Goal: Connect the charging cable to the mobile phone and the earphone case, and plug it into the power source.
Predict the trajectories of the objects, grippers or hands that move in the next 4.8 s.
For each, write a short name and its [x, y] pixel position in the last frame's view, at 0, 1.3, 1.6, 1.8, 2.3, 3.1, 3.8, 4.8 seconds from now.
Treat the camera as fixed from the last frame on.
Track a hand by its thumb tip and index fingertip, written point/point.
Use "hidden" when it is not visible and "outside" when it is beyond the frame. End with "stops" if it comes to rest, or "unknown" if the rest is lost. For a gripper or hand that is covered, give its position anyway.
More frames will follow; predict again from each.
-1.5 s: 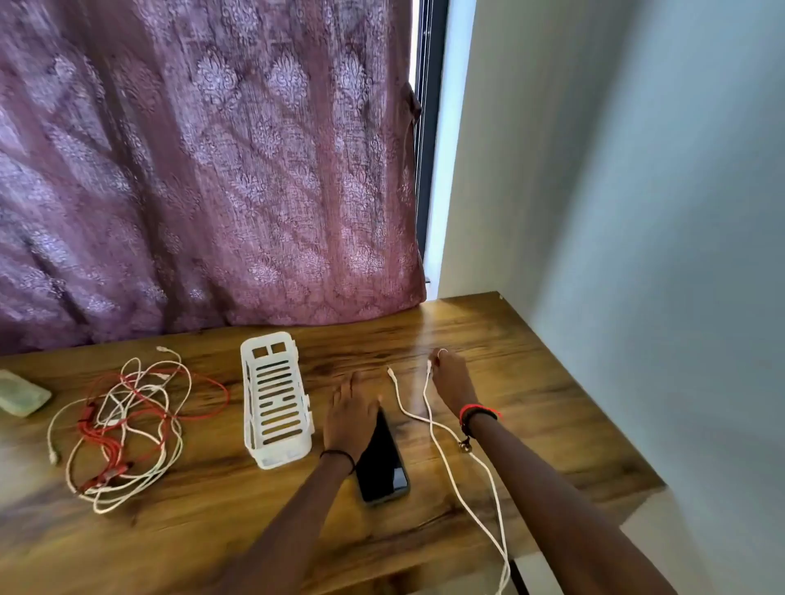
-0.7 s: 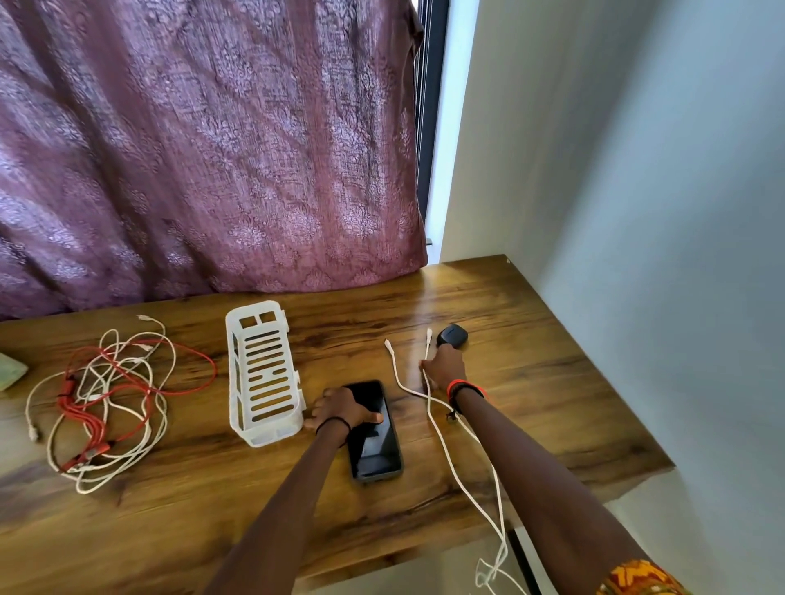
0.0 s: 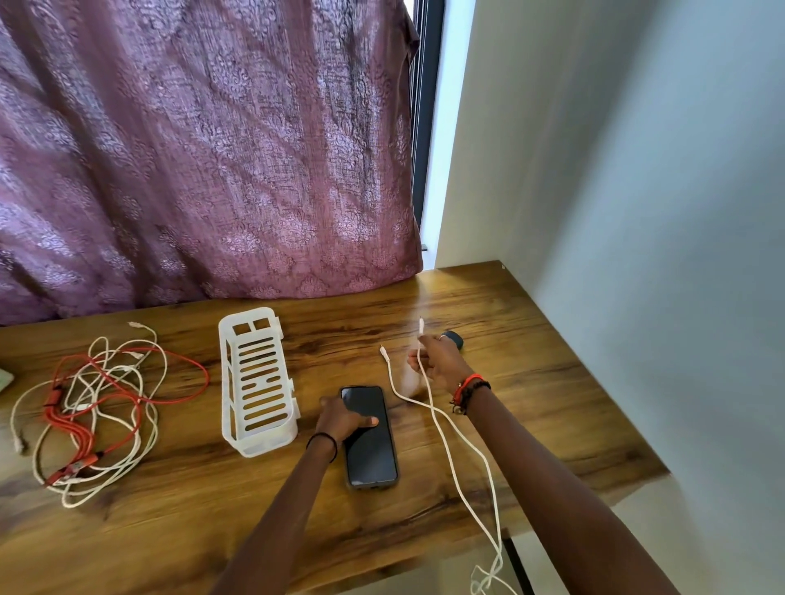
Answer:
black smartphone: [368, 437] [321, 301] [320, 300] [324, 299] [325, 297] [328, 290] [356, 336] [387, 389]
white charging cable: [451, 466] [426, 428] [423, 429] [421, 430] [422, 431] [419, 441] [403, 475] [403, 475]
white charging cable: [480, 454] [480, 454] [480, 454] [480, 454] [480, 454] [480, 454] [393, 384] [467, 423]
left hand: [379, 421]/[339, 403] [314, 299]/[310, 299] [309, 295]/[310, 294] [312, 294]/[310, 295] [315, 293]/[314, 293] [320, 280]/[313, 279] [350, 324]/[343, 321] [388, 372]/[378, 371]
right hand: [419, 341]/[419, 342] [372, 316]/[376, 314] [358, 321]/[362, 321] [355, 317]/[360, 318] [354, 318]/[361, 318] [354, 329]/[364, 331] [394, 371]/[395, 369] [427, 357]/[436, 365]

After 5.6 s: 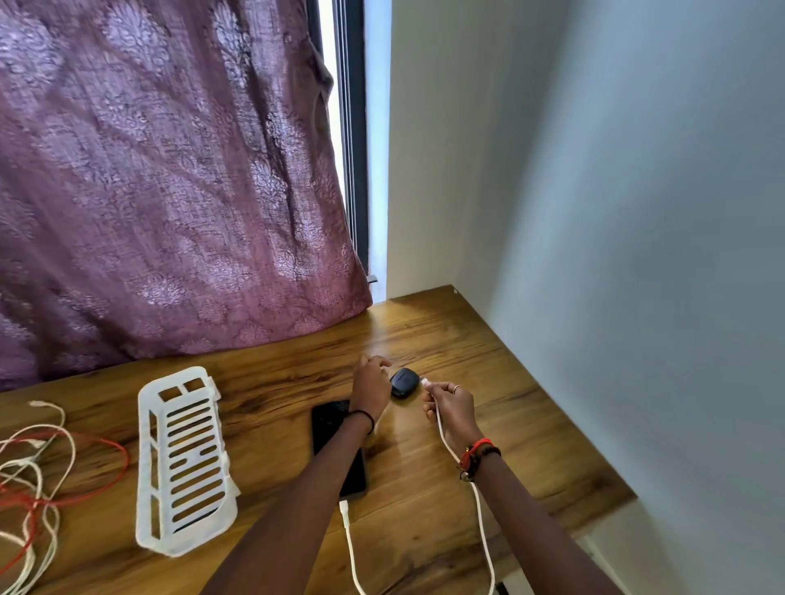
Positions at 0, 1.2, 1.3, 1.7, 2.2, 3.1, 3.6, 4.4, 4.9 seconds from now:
black earphone case: [404, 383] [403, 358] [396, 352] [374, 337] [367, 332] [371, 327] [375, 334] [409, 393] [410, 405]
white charging cable: [475, 491] [471, 484] [466, 486] [441, 497] [432, 507] [437, 523] [447, 520] [445, 515] [480, 560]
left hand: [380, 372]/[390, 366] [398, 354]/[403, 354] [389, 346]/[397, 346] [367, 329]/[379, 333] [359, 321]/[370, 322] [363, 319]/[363, 309] [370, 327]/[367, 317] [406, 416]/[400, 391] [406, 417]/[403, 400]
right hand: [423, 384]/[429, 389] [431, 357]/[430, 366] [421, 356]/[421, 365] [392, 342]/[395, 355] [383, 338]/[386, 351] [383, 344]/[386, 355] [390, 350]/[393, 357] [423, 396]/[419, 389] [424, 408]/[427, 405]

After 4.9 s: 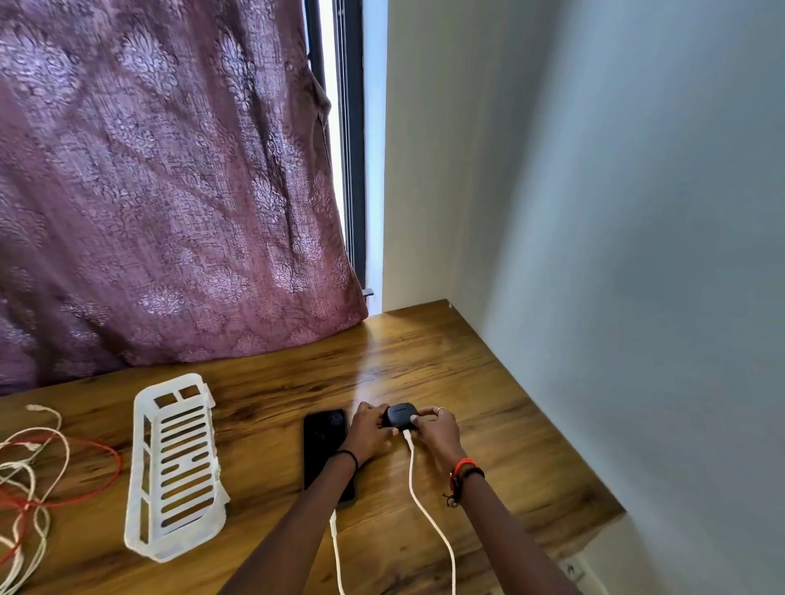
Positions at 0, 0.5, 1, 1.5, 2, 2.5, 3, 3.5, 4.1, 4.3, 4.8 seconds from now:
left hand: [396, 429]/[394, 411] [396, 430]/[382, 402] [476, 504]/[477, 476] [568, 521]/[561, 502] [590, 506]/[580, 489] [592, 507]/[583, 491] [581, 485]/[573, 465] [426, 433]/[424, 415] [300, 440]/[299, 429] [291, 450]/[283, 442] [294, 463]/[296, 447]
right hand: [414, 420]/[417, 417] [438, 430]/[436, 433] [514, 522]/[514, 526] outside outside outside outside [500, 482]/[492, 506] [365, 440]/[364, 455] [358, 440]/[356, 458] [357, 441]/[354, 457]

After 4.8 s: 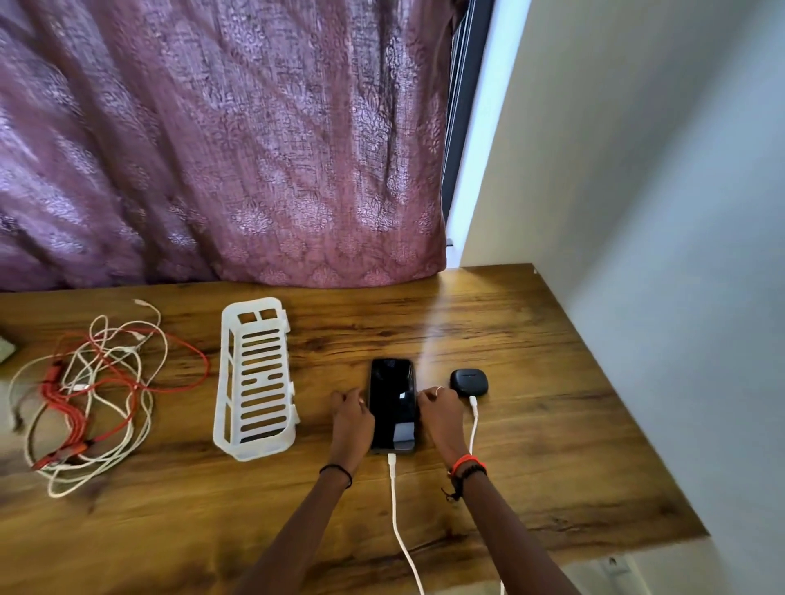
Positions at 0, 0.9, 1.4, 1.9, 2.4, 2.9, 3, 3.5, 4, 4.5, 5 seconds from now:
black smartphone: [392, 405] [397, 398] [412, 374] [425, 349] [427, 332] [423, 326] [423, 327] [420, 333] [409, 361] [402, 396] [392, 423]
left hand: [360, 402]/[362, 387] [371, 398]/[368, 380] [380, 372]/[379, 352] [391, 346]/[390, 322] [390, 334]/[389, 305] [385, 327]/[386, 298] [385, 327]/[386, 298] [383, 331]/[384, 304] [378, 356]/[378, 333] [372, 392]/[371, 376] [365, 424]/[361, 409]
right hand: [423, 395]/[420, 410] [426, 395]/[418, 392] [441, 371]/[436, 364] [461, 345]/[459, 336] [466, 328]/[465, 316] [466, 323]/[465, 310] [466, 323]/[466, 311] [460, 330]/[458, 318] [447, 358]/[443, 347] [433, 393]/[429, 386] [422, 418]/[413, 411]

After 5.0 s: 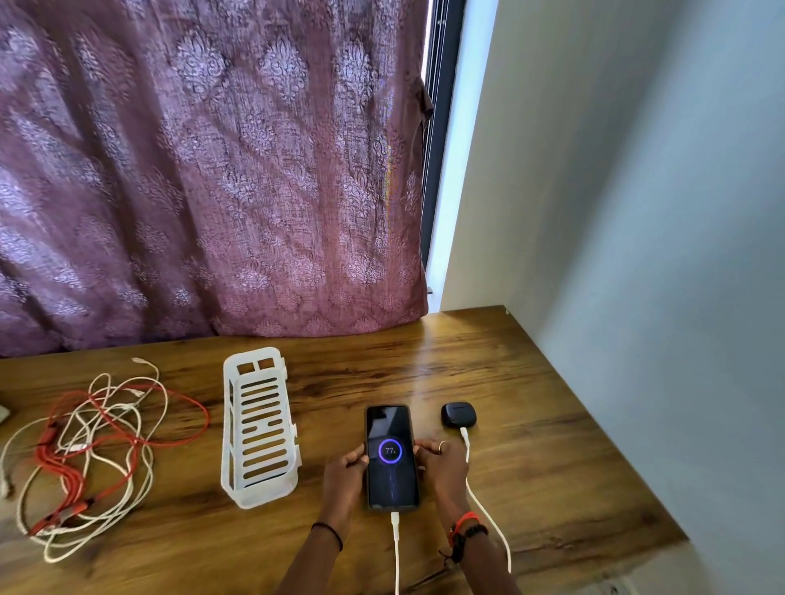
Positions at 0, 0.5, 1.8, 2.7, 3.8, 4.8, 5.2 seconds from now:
black earphone case: [459, 415] [459, 415] [470, 406] [506, 379] [646, 325] [654, 296] [636, 294]
left hand: [366, 461]/[360, 448] [362, 471]/[358, 459] [449, 422]/[451, 402] [484, 402]/[476, 365] [577, 350]/[567, 270] [586, 329]/[588, 244] [579, 327]/[580, 251]
right hand: [419, 450]/[410, 444] [414, 457]/[403, 456] [473, 432]/[465, 403] [496, 401]/[497, 364] [591, 339]/[637, 277] [611, 317]/[668, 259] [600, 318]/[652, 262]

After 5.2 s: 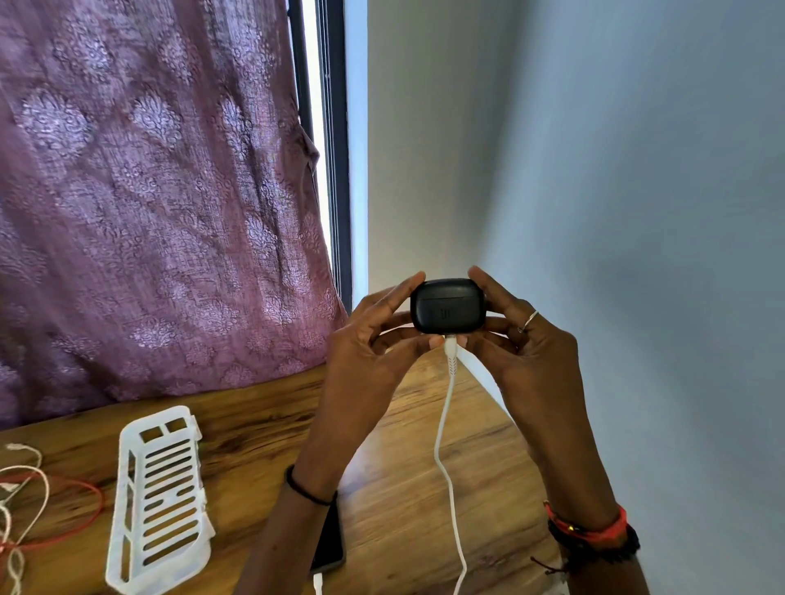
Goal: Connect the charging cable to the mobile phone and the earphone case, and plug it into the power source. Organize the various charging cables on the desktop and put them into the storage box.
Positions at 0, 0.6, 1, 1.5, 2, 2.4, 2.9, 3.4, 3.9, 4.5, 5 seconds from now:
black earphone case: [448, 305] [429, 336] [405, 378] [392, 436] [389, 466] stops
white slotted plastic storage box: [159, 501] [159, 501] [159, 501] [159, 501] [159, 501] [159, 501] [159, 501] [151, 499] [143, 489] [160, 468] [148, 467]
left hand: [438, 341]/[421, 272] [424, 367]/[409, 311] [403, 403]/[393, 358] [391, 459]/[385, 426] [389, 485]/[376, 454] [389, 483]/[371, 445] [223, 467]/[211, 442] [87, 567]/[90, 504] [89, 534]/[112, 504] [129, 504]/[141, 476] outside/[10, 473]
right hand: [455, 330]/[478, 274] [436, 356]/[449, 303] [415, 397]/[416, 351] [407, 458]/[399, 421] [405, 486]/[396, 454] [418, 478]/[402, 444] [328, 442]/[320, 439] [188, 503]/[186, 514] [187, 493]/[181, 500] [207, 472]/[208, 469] [109, 433]/[105, 426]

